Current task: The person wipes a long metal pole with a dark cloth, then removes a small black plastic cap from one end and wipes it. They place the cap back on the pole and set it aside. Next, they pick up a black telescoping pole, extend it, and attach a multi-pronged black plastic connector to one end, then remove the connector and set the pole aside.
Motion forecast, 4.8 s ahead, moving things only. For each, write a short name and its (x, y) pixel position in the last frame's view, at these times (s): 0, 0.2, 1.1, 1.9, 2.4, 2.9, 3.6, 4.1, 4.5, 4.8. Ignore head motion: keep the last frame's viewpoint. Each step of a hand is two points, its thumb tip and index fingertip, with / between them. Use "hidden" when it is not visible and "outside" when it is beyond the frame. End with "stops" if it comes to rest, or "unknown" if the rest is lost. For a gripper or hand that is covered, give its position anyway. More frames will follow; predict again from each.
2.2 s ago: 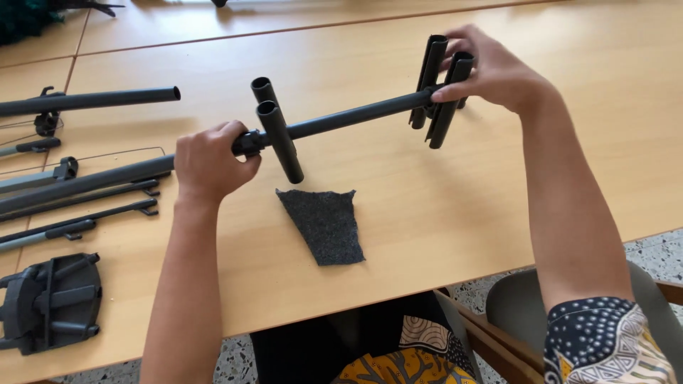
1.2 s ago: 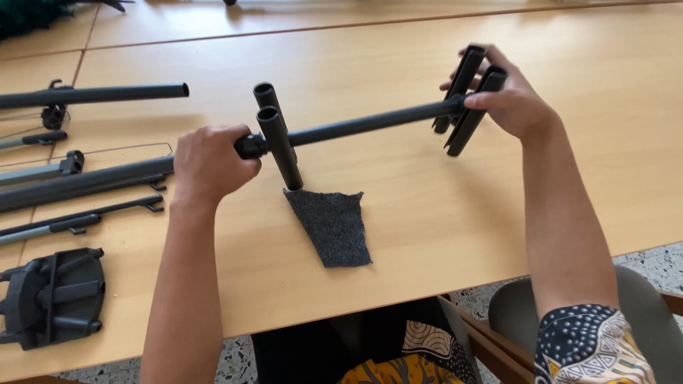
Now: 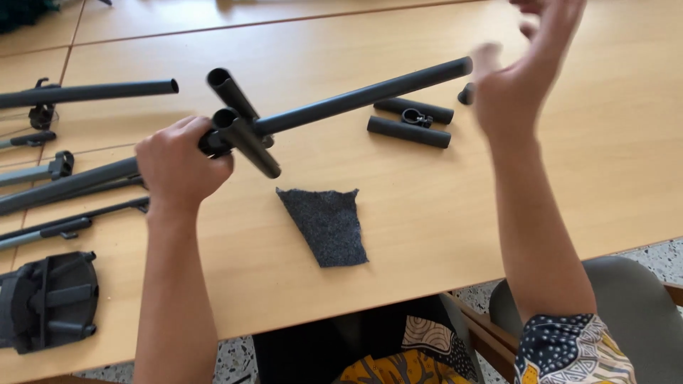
black telescoping pole with clamp: (213, 142) (238, 147) (225, 141) (232, 134) (236, 129) (259, 135) (292, 139) (376, 108) (384, 105) (384, 111)
black double-tube plastic connector: (411, 122) (411, 122) (411, 122) (411, 122) (419, 131) (450, 124) (511, 111) stops
black double-tube plastic connector: (242, 124) (266, 129) (454, 78) (393, 68) (506, 68) stops
left hand: (217, 151)/(209, 147) (241, 158)/(236, 146) (218, 150)/(222, 135) (218, 134)/(229, 121) (223, 133)/(232, 116) (243, 136)/(254, 119) (266, 139)/(281, 131) (221, 126)/(230, 120) (246, 131)/(259, 116) (247, 138)/(256, 123)
right hand: (486, 65)/(463, 41) (275, 194)/(285, 79) (440, 104)/(453, 46) (390, 82)/(396, 40) (391, 165)/(389, 117) (432, 133)/(436, 96) (355, 148)/(355, 108) (412, 115)/(425, 99) (400, 92)/(392, 68) (229, 99)/(218, 80)

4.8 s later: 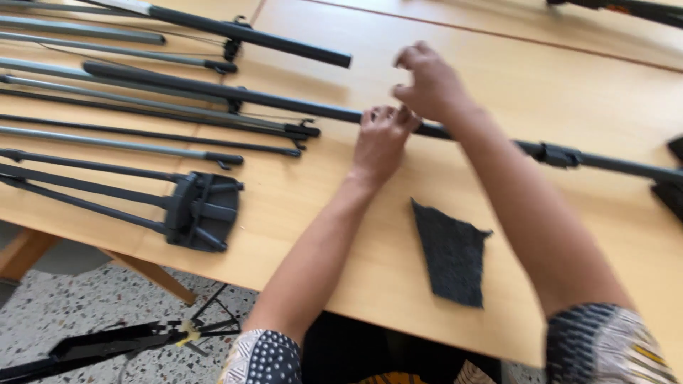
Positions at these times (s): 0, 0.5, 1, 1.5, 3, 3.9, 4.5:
black telescoping pole with clamp: (546, 153) (533, 150) (528, 143) (536, 146) (548, 153) stops
folded black tripod stand with white label: (155, 13) outside outside (262, 10) (515, 99) (571, 120) (527, 128)
left hand: (402, 130)/(417, 120) (400, 132)/(400, 119) (394, 127)/(403, 117) (397, 128)/(406, 117) (381, 111)/(379, 78) (383, 94)/(365, 94) (354, 104)/(363, 91)
right hand: (400, 89)/(398, 67) (312, 62)/(327, 53) (459, 21)/(477, 10) (572, 91)/(562, 68) (670, 161)/outside outside outside

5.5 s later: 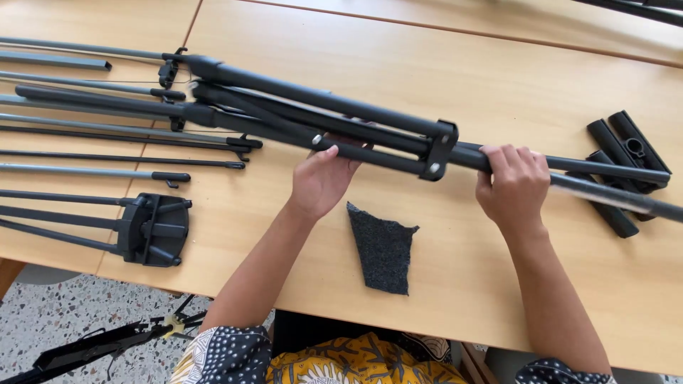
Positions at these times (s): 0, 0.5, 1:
folded black tripod stand with white label: (464, 156) (506, 152) (509, 155)
left hand: (336, 145)/(347, 124) (283, 135)/(289, 131) (295, 130)/(291, 122)
right hand: (492, 166)/(484, 155) (542, 160)/(531, 155) (549, 162)/(534, 155)

